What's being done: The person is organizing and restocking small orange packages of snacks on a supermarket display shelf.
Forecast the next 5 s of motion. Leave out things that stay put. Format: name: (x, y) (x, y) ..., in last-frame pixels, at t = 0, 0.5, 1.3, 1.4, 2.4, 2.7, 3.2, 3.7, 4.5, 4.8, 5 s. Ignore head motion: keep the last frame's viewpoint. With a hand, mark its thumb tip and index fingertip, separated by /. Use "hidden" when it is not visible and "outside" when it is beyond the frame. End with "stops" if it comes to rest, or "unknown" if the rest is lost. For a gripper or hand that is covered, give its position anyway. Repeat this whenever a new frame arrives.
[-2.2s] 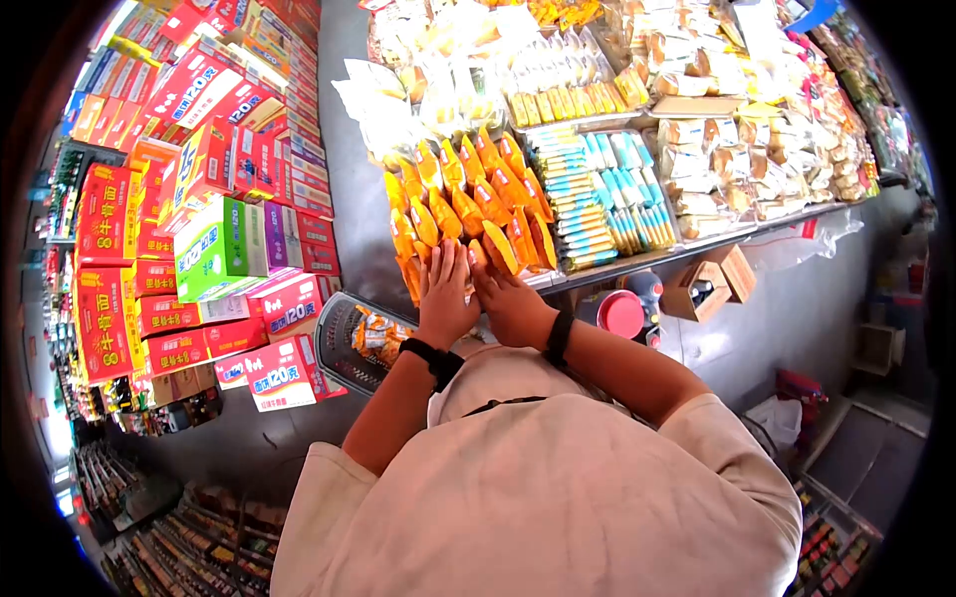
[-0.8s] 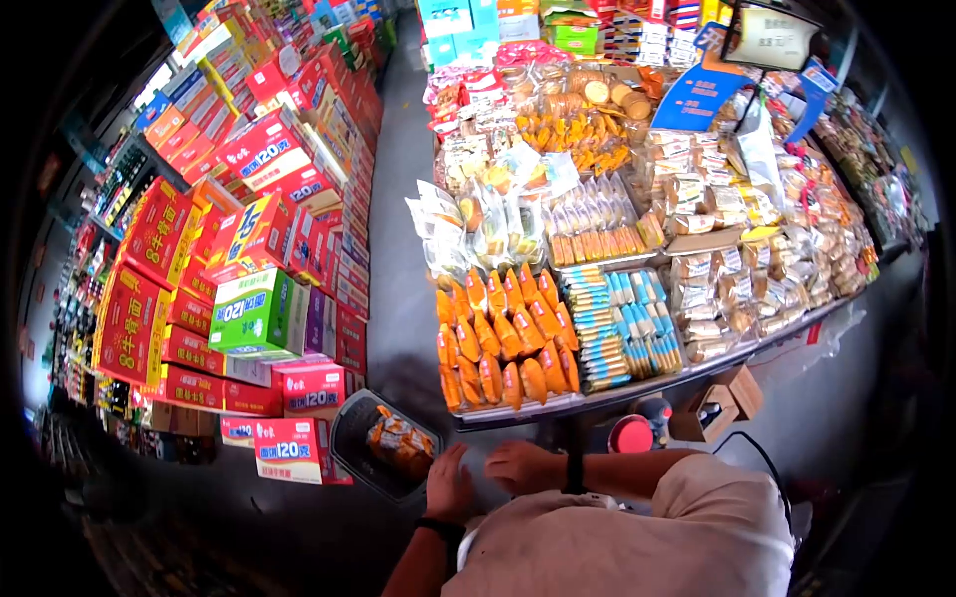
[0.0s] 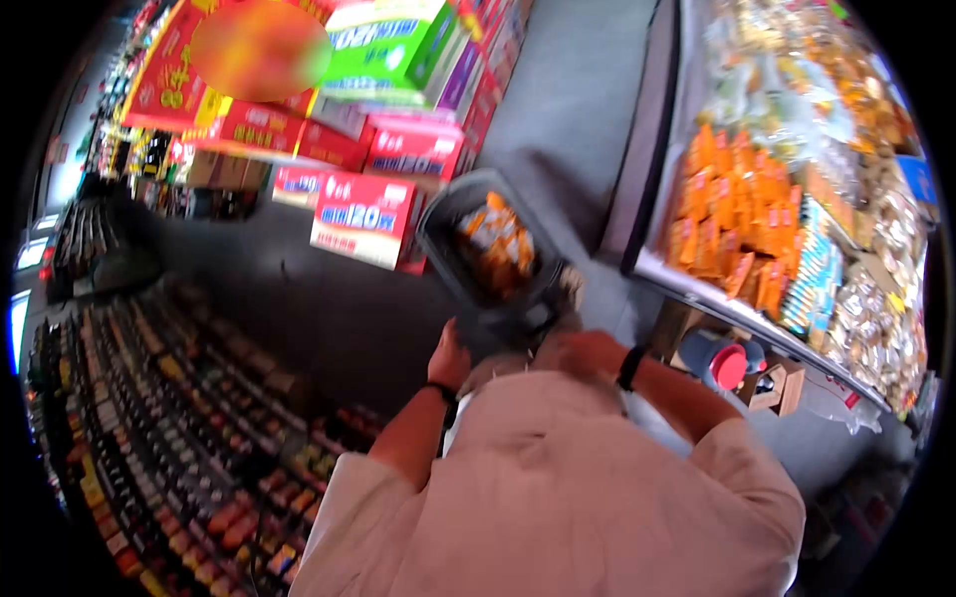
orange snack packet: hidden (457, 210) (462, 212) (465, 216) (613, 302) (575, 384) (577, 398) (746, 320) (821, 224) (805, 267) (801, 274)
left hand: (463, 346)/(455, 316) (469, 295)/(469, 284) (450, 279)/(440, 260) (449, 275)/(439, 253) (599, 329)/(586, 279) (571, 390)/(565, 339) (572, 408)/(570, 366) (713, 340)/(719, 294) (806, 226)/(804, 189) (784, 235)/(776, 217) (777, 244)/(773, 225)
right hand: (565, 357)/(560, 350) (521, 275)/(518, 274) (464, 227)/(473, 227) (477, 236)/(481, 235) (607, 295)/(605, 272) (583, 361)/(583, 337) (591, 370)/(585, 352) (754, 305)/(747, 305) (828, 248)/(832, 243) (821, 294)/(824, 293) (826, 290)/(833, 259)

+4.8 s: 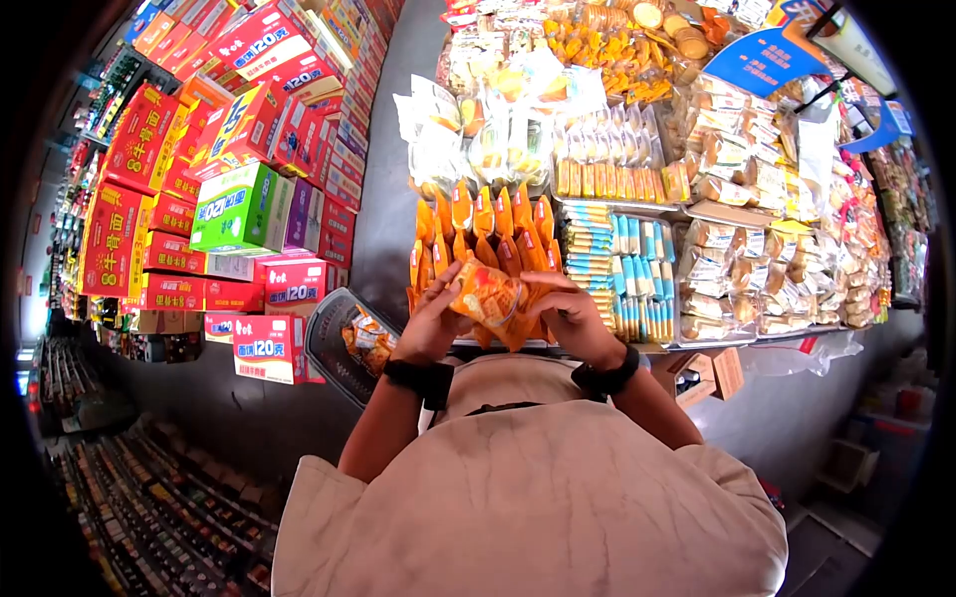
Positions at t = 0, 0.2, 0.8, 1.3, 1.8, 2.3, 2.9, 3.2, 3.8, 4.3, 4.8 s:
orange snack packet: (491, 297) (497, 305) (555, 188) (538, 199) (544, 197) stops
left hand: (454, 279)/(464, 261) (460, 288)/(469, 268) (473, 259)/(475, 235) (432, 280)/(438, 263) (434, 298)/(445, 275) (410, 326)/(404, 302) (449, 376)/(439, 332) (428, 403)/(424, 386) (317, 458)/(316, 448) (338, 487)/(343, 485) (343, 414)/(344, 406)
right hand: (546, 309)/(530, 310) (543, 304)/(545, 264) (561, 179)/(571, 153) (533, 186)/(542, 188) (538, 173)/(558, 179) (572, 243)/(573, 244) (478, 332)/(473, 329) (417, 393)/(412, 389) (354, 444)/(355, 441) (523, 444)/(534, 447) (453, 381)/(456, 380)

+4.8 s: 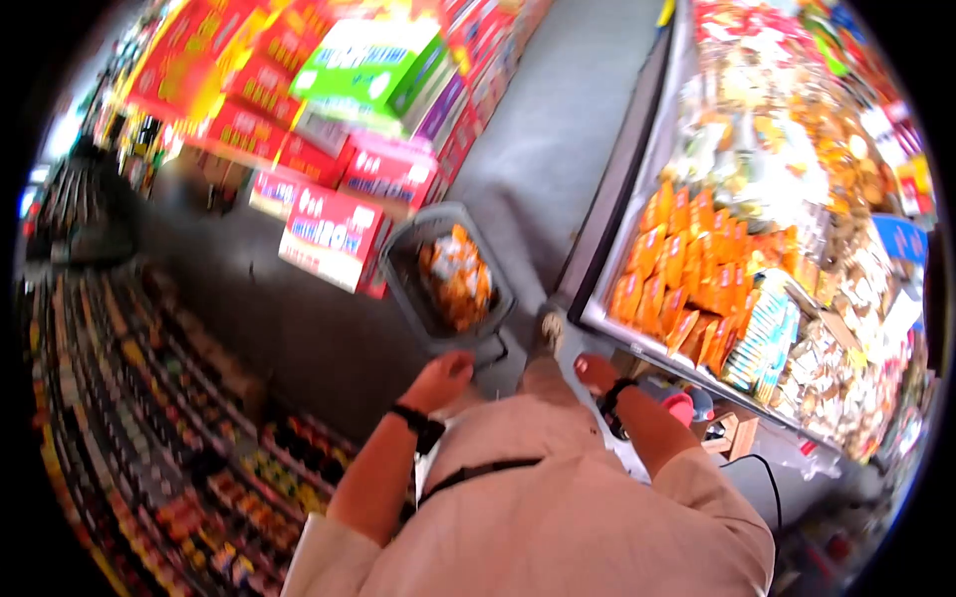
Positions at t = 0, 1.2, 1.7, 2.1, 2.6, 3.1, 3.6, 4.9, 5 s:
orange snack packet: (774, 249) (774, 249) (782, 247) (742, 246) (753, 255) (743, 245) (732, 254) (731, 238) (731, 238)
left hand: (469, 367)/(469, 356) (519, 291)/(512, 296) (699, 314)/(705, 300) (751, 247)/(734, 218) (754, 272)/(762, 241) (752, 267)/(758, 240) (739, 272)/(751, 238) (395, 343)/(397, 343) (391, 353)/(392, 356)
right hand: (576, 362)/(576, 361) (691, 314)/(687, 316) (797, 248)/(794, 247) (766, 251)/(761, 259) (778, 271)/(783, 270) (753, 276)/(763, 251) (742, 270)/(753, 246) (480, 355)/(480, 354) (464, 351)/(465, 350)

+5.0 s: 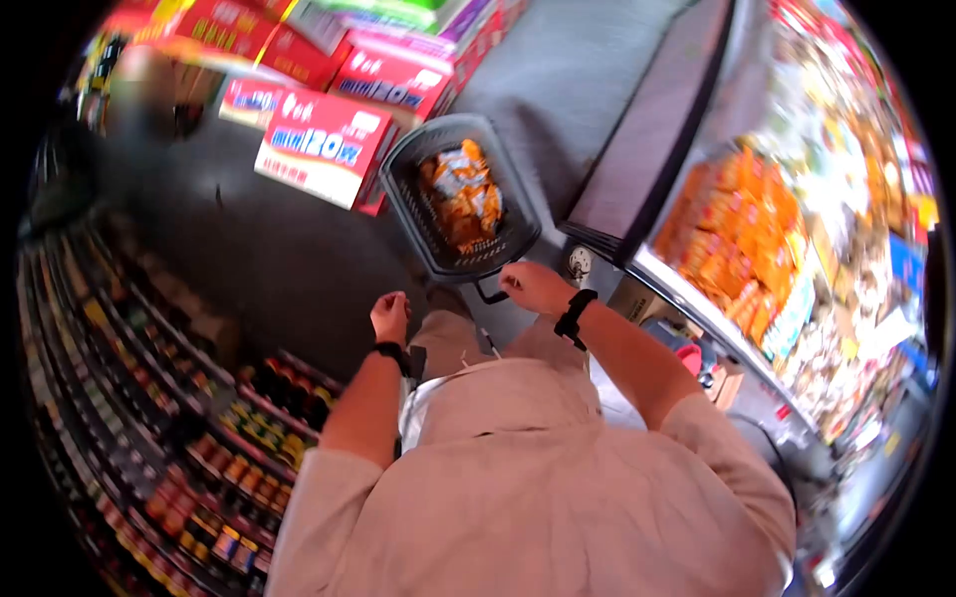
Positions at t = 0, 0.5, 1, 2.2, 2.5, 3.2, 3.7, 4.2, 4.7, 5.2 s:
orange snack packet: hidden (470, 196) (472, 199) (400, 225) (428, 245) (616, 403) (733, 408) (799, 298) (836, 304) (800, 272)
orange snack packet: hidden (452, 217) (452, 217) (458, 237) (473, 235) (662, 398) (757, 394) (813, 358) (813, 349) (808, 359)
left hand: (402, 289)/(402, 292) (423, 230)/(419, 225) (455, 236)/(455, 226) (411, 240)/(403, 231) (426, 244)/(429, 239) (633, 384)/(641, 351) (747, 391)/(747, 370) (807, 281)/(800, 275) (829, 333)/(826, 309) (792, 296)/(811, 281)
right hand: (505, 292)/(505, 291) (474, 237)/(476, 239) (480, 218)/(487, 216) (456, 236)/(462, 234) (478, 246)/(473, 228) (644, 399)/(677, 358) (743, 404)/(765, 367) (812, 356)/(819, 341) (814, 347)/(818, 336) (809, 355)/(815, 342)

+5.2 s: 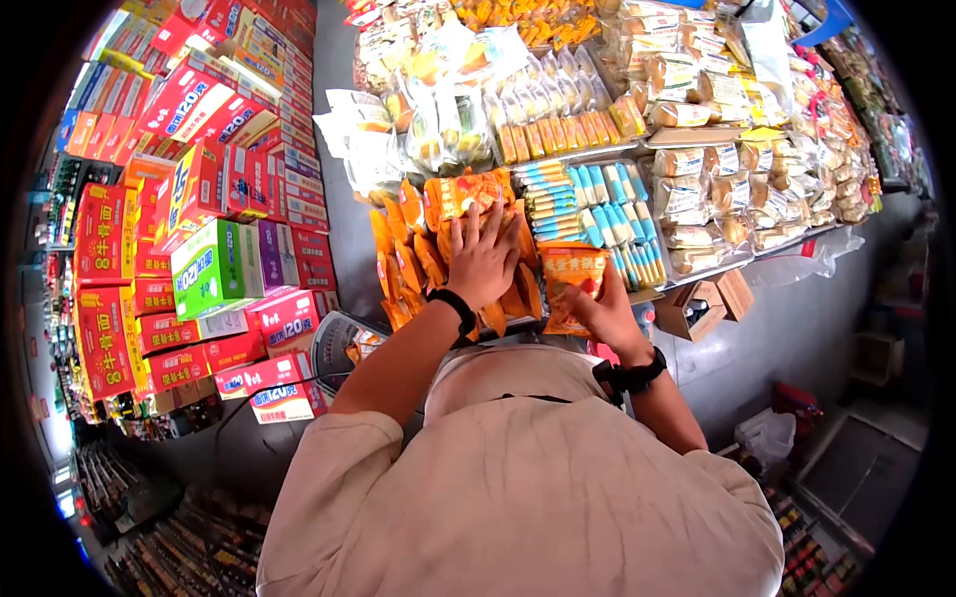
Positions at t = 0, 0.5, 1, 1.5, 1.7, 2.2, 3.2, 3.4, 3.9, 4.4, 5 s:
orange snack packet: (574, 287) (489, 293) (498, 279) (492, 277) (494, 278) (498, 282) (505, 292) stops
left hand: (514, 249)/(519, 213) (478, 294)/(478, 271) (475, 288)/(457, 285) (496, 298)/(476, 262) (503, 296)/(476, 259) (495, 273)/(473, 232) (476, 201)/(449, 171) (478, 205)/(451, 174) (403, 302)/(393, 281) (346, 456)/(342, 446) (303, 458)/(303, 453)
right hand: (574, 280)/(581, 254) (497, 308)/(491, 284) (515, 272)/(519, 250) (506, 304)/(489, 267) (508, 298)/(495, 258) (503, 272)/(494, 223) (480, 204)/(479, 170) (481, 207)/(481, 173) (518, 224)/(510, 183) (421, 441)/(415, 442) (423, 405)/(426, 402)

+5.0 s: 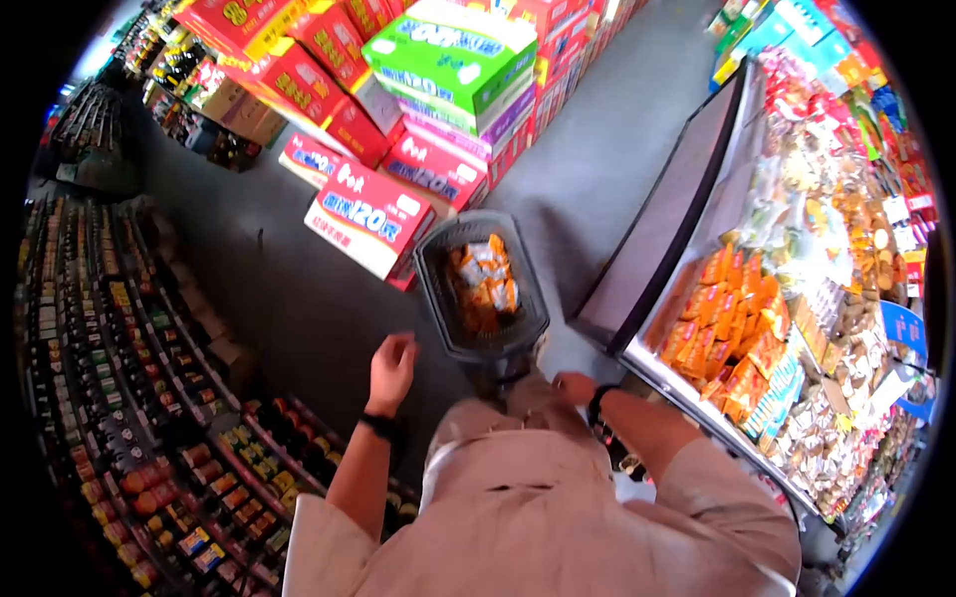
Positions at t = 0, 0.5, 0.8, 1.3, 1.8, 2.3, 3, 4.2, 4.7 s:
orange snack packet: hidden (476, 276) (477, 284) (471, 282) (430, 269) (447, 280) (524, 376) (738, 363) (752, 261)
orange snack packet: hidden (469, 267) (469, 267) (469, 267) (465, 266) (476, 297) (544, 333) (766, 369) (774, 282)
left hand: (411, 341)/(412, 335) (439, 289)/(418, 273) (439, 281)/(416, 267) (473, 287)/(453, 274) (430, 279)/(428, 277) (444, 277)/(447, 279) (517, 354)/(536, 343) (758, 345)/(754, 345) (771, 233)/(760, 246)
right hand: (554, 389)/(552, 386) (502, 317)/(502, 319) (482, 299)/(472, 282) (470, 300)/(474, 290) (465, 273)/(479, 264) (471, 292)/(478, 287) (566, 319)/(543, 315) (777, 362)/(768, 359) (788, 284)/(795, 270)

